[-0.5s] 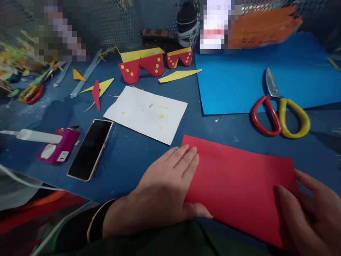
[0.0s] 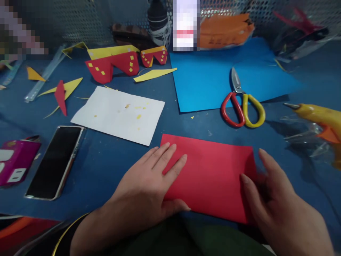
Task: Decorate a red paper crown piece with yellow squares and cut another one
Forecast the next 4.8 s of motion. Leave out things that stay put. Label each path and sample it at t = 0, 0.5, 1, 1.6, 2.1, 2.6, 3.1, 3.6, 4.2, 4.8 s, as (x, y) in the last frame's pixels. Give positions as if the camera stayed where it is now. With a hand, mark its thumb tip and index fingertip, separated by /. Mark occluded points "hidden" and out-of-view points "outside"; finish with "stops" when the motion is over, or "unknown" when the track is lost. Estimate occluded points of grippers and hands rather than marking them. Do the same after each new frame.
red paper sheet: (207, 176) (201, 174) (202, 176) (206, 167) (210, 178) (210, 182) (208, 183) (208, 185) (208, 183) (205, 185)
left hand: (191, 210)/(184, 158) (188, 205)/(183, 159) (190, 209)/(184, 159) (184, 185)/(186, 159) (176, 177)/(185, 159) (178, 185)/(185, 157) (182, 195)/(184, 157) (182, 194)/(185, 156) (177, 194)/(173, 150) (185, 254)/(185, 191)

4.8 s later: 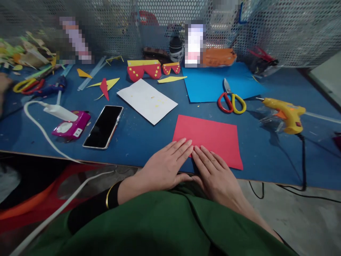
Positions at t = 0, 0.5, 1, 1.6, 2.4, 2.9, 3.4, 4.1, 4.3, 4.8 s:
red paper sheet: (207, 139) (206, 139) (207, 139) (206, 140) (206, 136) (203, 136) (205, 138) (205, 139) (208, 142) (208, 157)
left hand: (194, 180)/(193, 147) (190, 185)/(193, 154) (185, 184)/(186, 154) (174, 169)/(173, 151) (176, 148)/(180, 142) (178, 144)/(184, 143) (177, 146)/(181, 146) (174, 143)/(179, 142) (175, 142)/(181, 138) (177, 145)/(189, 143)
right hand: (194, 173)/(192, 151) (220, 179)/(228, 155) (213, 178)/(212, 158) (229, 173)/(230, 161) (232, 162)/(226, 157) (223, 162)/(220, 160) (231, 163)/(225, 160) (240, 163)/(232, 158) (242, 167)/(236, 163) (241, 162)/(232, 154)

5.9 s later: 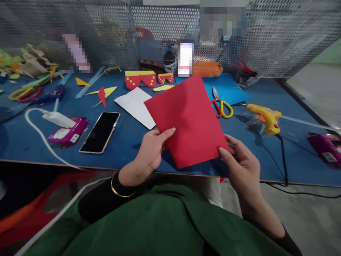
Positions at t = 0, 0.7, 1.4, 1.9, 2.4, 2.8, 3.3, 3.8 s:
red paper sheet: (188, 122) (192, 134) (194, 134) (192, 133) (195, 145) (193, 142) (195, 141) (197, 140)
left hand: (178, 127)/(175, 125) (182, 127)/(181, 126) (183, 135)/(185, 127) (181, 135)/(184, 126) (180, 148)/(181, 151) (182, 148)/(176, 151) (186, 148)/(179, 149) (198, 139)/(190, 145)
right hand: (219, 149)/(221, 135) (224, 163)/(215, 150) (217, 165)/(212, 152) (210, 158)/(200, 147) (221, 165)/(211, 157) (223, 166)/(225, 159) (222, 159)/(221, 160) (224, 160)/(226, 156)

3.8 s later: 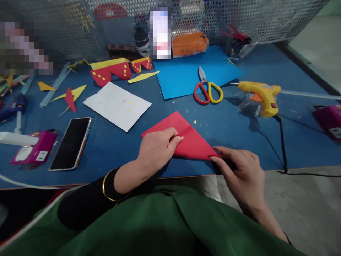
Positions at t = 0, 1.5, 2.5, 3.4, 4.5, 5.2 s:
left hand: (181, 137)/(173, 145) (181, 130)/(178, 135) (187, 143)/(194, 139) (198, 187)/(217, 157) unknown
right hand: (213, 157)/(215, 151) (220, 159)/(227, 150) (223, 159)/(225, 156) (231, 163)/(235, 159) (224, 169)/(221, 165) (223, 170)/(220, 163)

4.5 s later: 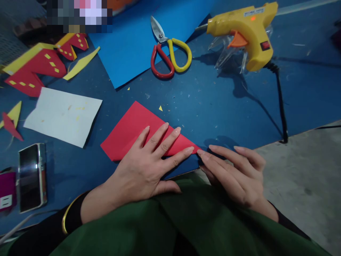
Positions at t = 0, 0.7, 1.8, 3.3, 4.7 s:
red paper sheet: (145, 134) (143, 134) (142, 139) (132, 149) (135, 146)
right hand: (205, 163)/(200, 161) (201, 169)/(197, 161) (187, 174)/(186, 154) (168, 182)/(162, 145) (169, 197)/(161, 165)

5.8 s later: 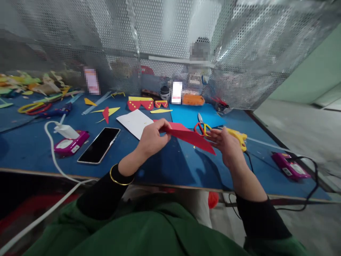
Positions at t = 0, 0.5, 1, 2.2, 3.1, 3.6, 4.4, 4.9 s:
red paper sheet: (188, 137) (177, 126) (179, 120) (179, 119) (165, 110) (163, 117) (157, 114) (156, 114)
left hand: (170, 133)/(170, 132) (162, 122)/(161, 125) (171, 122)/(173, 124) (170, 126)/(170, 129) (178, 128)/(177, 126) (169, 125)/(168, 121) stops
right hand: (224, 128)/(208, 132) (186, 125)/(181, 130) (188, 129)/(187, 127) (186, 128)/(187, 133) (189, 132)/(187, 124) (178, 133)/(182, 124) (198, 130)/(202, 127) (200, 126)/(204, 124)

